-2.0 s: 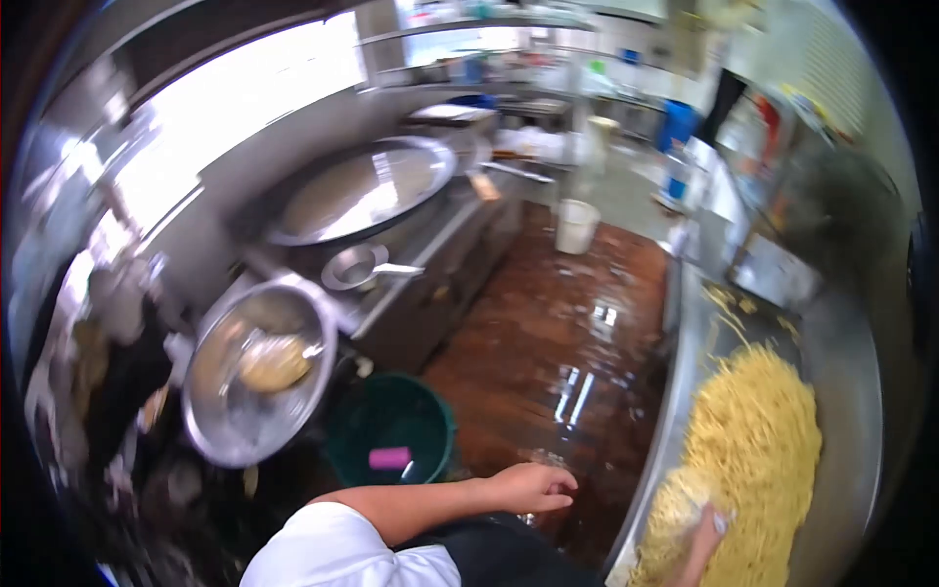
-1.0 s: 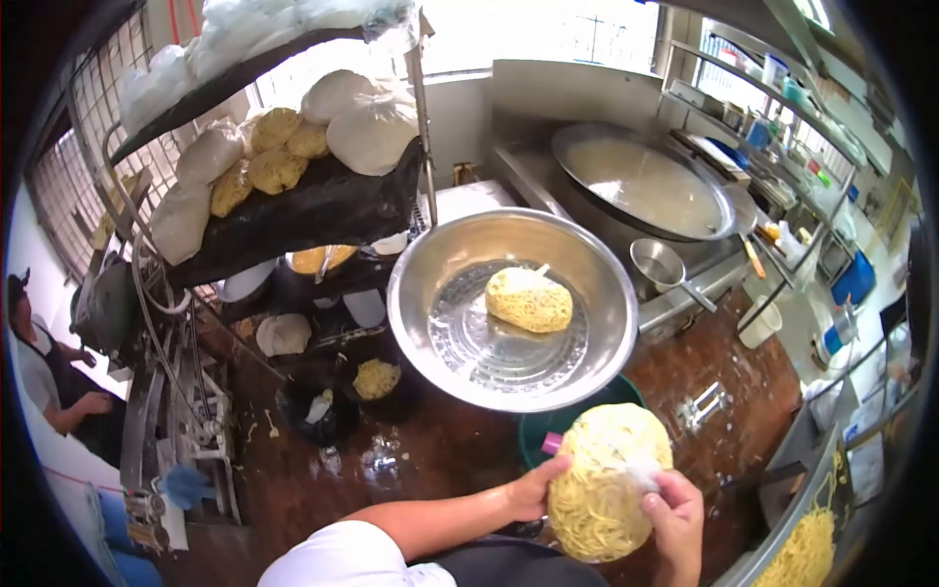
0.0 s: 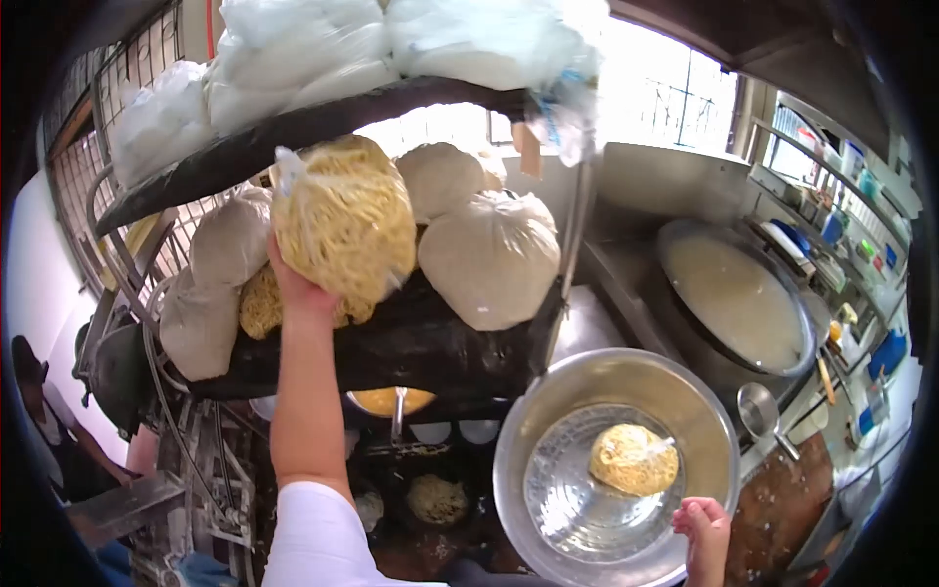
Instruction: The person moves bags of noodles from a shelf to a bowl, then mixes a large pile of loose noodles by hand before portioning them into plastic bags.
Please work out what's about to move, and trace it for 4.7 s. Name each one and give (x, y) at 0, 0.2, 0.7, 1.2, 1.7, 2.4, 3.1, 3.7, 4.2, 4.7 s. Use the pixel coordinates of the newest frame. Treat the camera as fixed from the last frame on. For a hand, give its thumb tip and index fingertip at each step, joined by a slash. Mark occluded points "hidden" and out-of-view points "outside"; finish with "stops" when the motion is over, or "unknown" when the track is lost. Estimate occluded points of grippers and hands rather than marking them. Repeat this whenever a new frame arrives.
clear bag of yellow noodles: (343, 223) (301, 189) (316, 216) (322, 189) (329, 177) stops
clear bag of yellow noodles with green stripe: (634, 459) (634, 459) (634, 459) (634, 459) (634, 459) (634, 459) (631, 462) (578, 440) (497, 345) (491, 286)
left hand: (275, 219)/(317, 189) (247, 161)/(276, 144) (314, 191)/(285, 180) (310, 189)/(284, 177) (307, 187)/(301, 192) (409, 235)/(400, 201) (464, 173)/(435, 144) (551, 457)/(547, 423) (451, 368)/(492, 351) (428, 295)/(467, 275)
right hand: (694, 501)/(688, 501) (669, 475)/(664, 476) (584, 445)/(579, 448) (578, 452)/(577, 451) (601, 478)/(601, 478) (634, 456)/(648, 441) (630, 465)/(641, 462) (607, 434)/(605, 428) (531, 366)/(559, 322) (539, 366)/(563, 323)

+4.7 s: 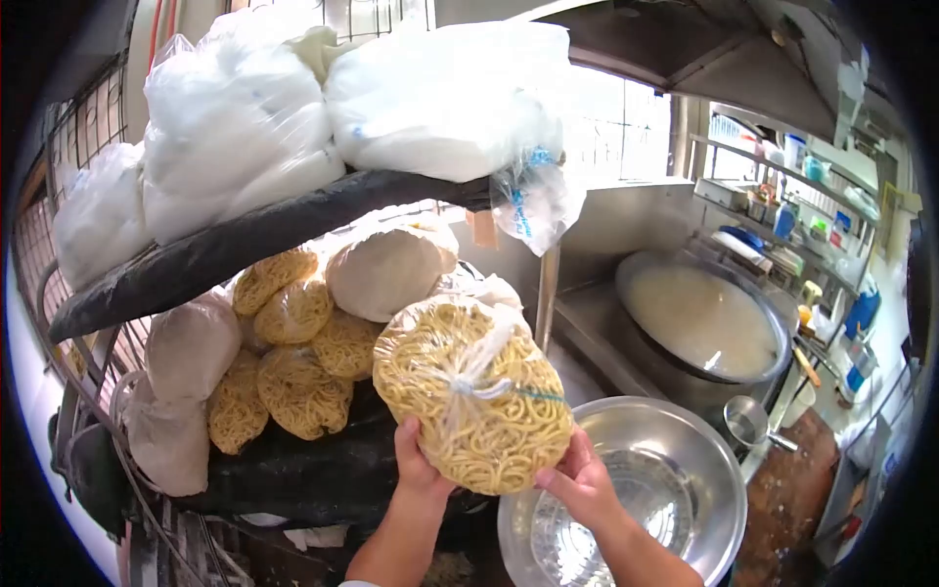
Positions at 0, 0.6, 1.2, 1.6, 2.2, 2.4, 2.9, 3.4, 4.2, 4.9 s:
clear bag of yellow noodles with green stripe: (472, 393) (366, 303) (370, 376) (427, 529) (413, 439) (402, 434) hidden hidden hidden hidden
left hand: (409, 417)/(444, 382) (304, 310)/(336, 280) (313, 382)/(339, 357) (379, 515)/(402, 499) (376, 421)/(396, 407) (371, 403)/(388, 391) (360, 396)/(365, 394) (381, 396)/(373, 396) (649, 561)/(644, 545) (814, 546)/(817, 534)
right hand: (539, 471)/(552, 417) (558, 482)/(553, 469) (537, 495)/(532, 483) (557, 523)/(548, 512) (619, 540)/(613, 534) (619, 539)/(614, 534) (621, 520)/(620, 517) (637, 523)/(637, 519) outside unknown

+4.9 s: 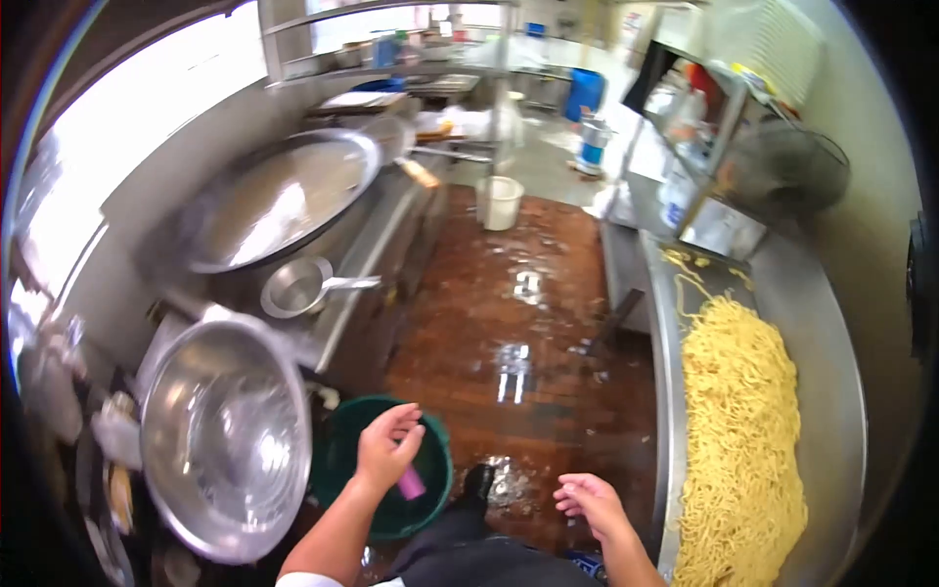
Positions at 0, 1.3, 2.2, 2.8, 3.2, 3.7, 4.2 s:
pile of loose yellow noodles: (738, 440) (765, 387) (744, 408) (766, 367) (755, 387) (766, 353) (767, 360)
left hand: (419, 427)/(414, 406) (717, 335)/(718, 323) (764, 361)/(761, 373) (748, 298)/(749, 287) (760, 342)/(750, 348) (743, 293)/(738, 299) (742, 299)/(752, 295)
right hand: (570, 481)/(563, 476) (728, 320)/(727, 316) (762, 422)/(755, 423) (799, 402)/(804, 409) (755, 384)/(748, 385) (788, 366)/(782, 372) (730, 348)/(728, 355)

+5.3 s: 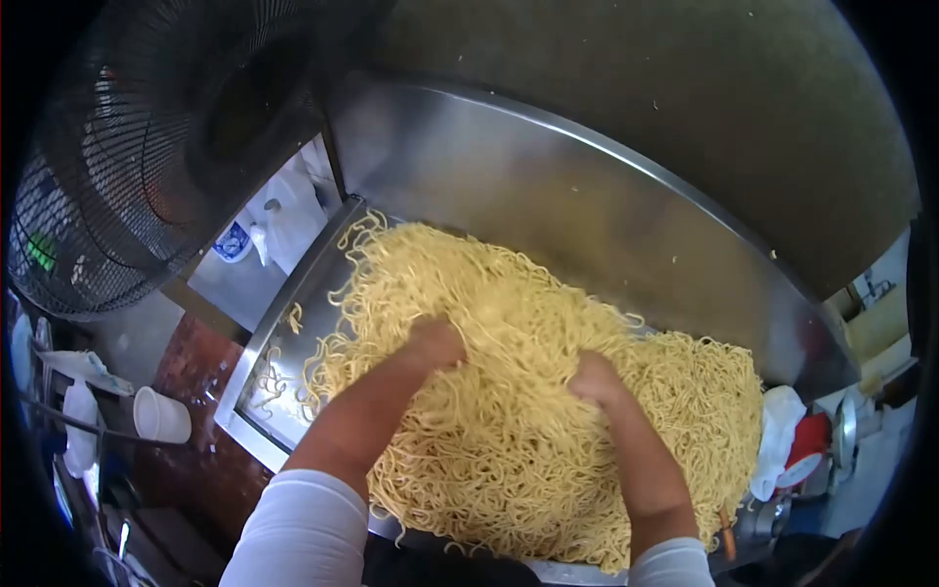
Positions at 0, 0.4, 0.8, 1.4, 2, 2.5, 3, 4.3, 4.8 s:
pile of loose yellow noodles: (536, 399) (521, 397) (519, 396) (502, 397) (517, 392) (523, 395) (522, 402) (531, 405) (541, 416)
left hand: (461, 359)/(449, 349) (439, 351)/(430, 325) (406, 433)/(408, 405) (377, 414)/(373, 386) (410, 490)/(409, 449) (344, 434)/(338, 408) (424, 460)/(420, 432) (423, 487)/(406, 458) (641, 504)/(643, 472)
right hand: (574, 381)/(575, 364) (603, 377)/(612, 346) (522, 389)/(521, 369) (657, 330)/(654, 305) (546, 441)/(545, 428) (602, 429)/(607, 411) (613, 365)/(626, 344) (668, 424)/(670, 411) (739, 422)/(746, 401)

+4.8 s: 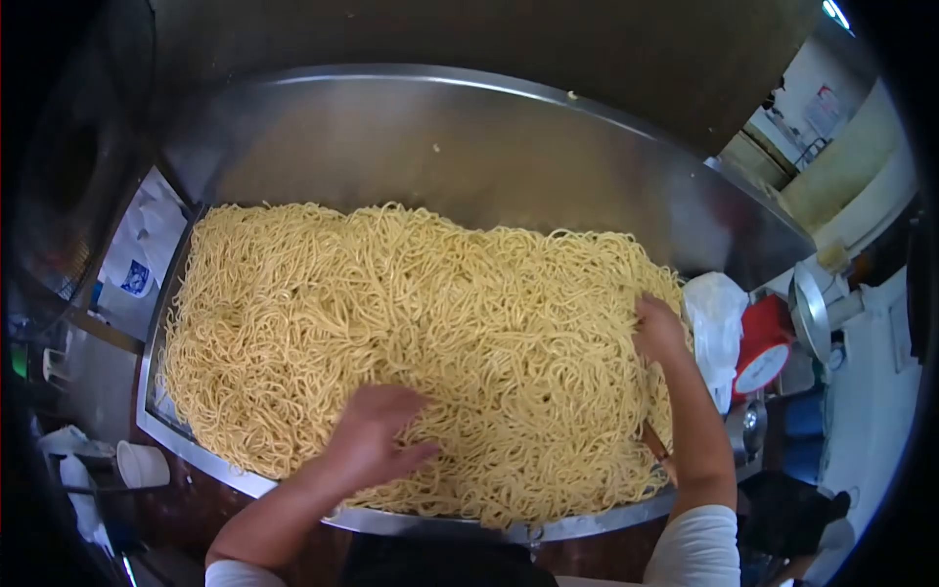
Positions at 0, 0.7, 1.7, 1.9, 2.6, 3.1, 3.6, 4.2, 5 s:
pile of loose yellow noodles: (425, 364) (462, 366) (447, 361) (440, 366) (400, 346) stops
long wooden chopsticks: (656, 446) (656, 446) (721, 443) (699, 422) (680, 450) stops
left hand: (433, 445)/(425, 402) (487, 198)/(491, 204) (585, 420)/(585, 414) (595, 460)/(600, 446) (402, 509)/(379, 477) (292, 539)/(263, 510) (229, 578)/(218, 562) (205, 574)/(198, 560) (106, 511)/(107, 504)
right hand: (636, 324)/(638, 297) (693, 269)/(688, 261) (771, 507)/(774, 494) (709, 460)/(713, 449) (603, 438)/(605, 423) (569, 400)/(579, 360) (313, 510)/(302, 476) (204, 493)/(202, 479) (101, 463)/(103, 455)

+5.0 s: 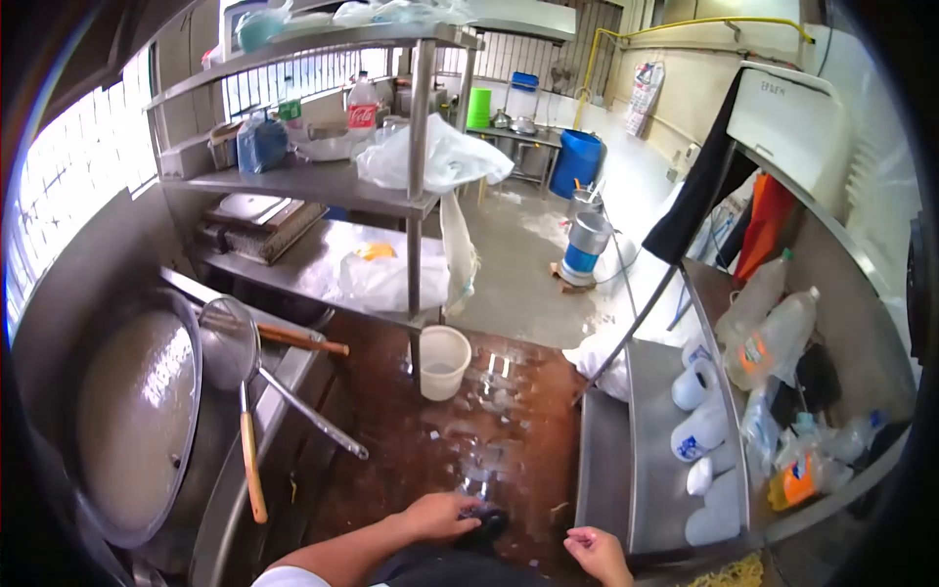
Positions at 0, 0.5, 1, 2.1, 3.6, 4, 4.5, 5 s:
empty white plastic bag: (448, 154) (448, 154) (448, 154) (565, 169) (627, 586) (658, 572) (637, 540) (602, 516)
left hand: (478, 521)/(479, 502) (502, 360)/(496, 352) (488, 235)/(486, 231) (518, 190)/(509, 163) (651, 562)/(630, 575) (636, 565)/(660, 570) (628, 551)/(632, 560) (599, 507)/(612, 520)
right hand: (567, 540)/(571, 532) (514, 244)/(508, 242) (452, 139)/(450, 133) (610, 143)/(605, 143) (659, 579)/(692, 572) (672, 550)/(692, 544) (663, 518)/(664, 517) outside

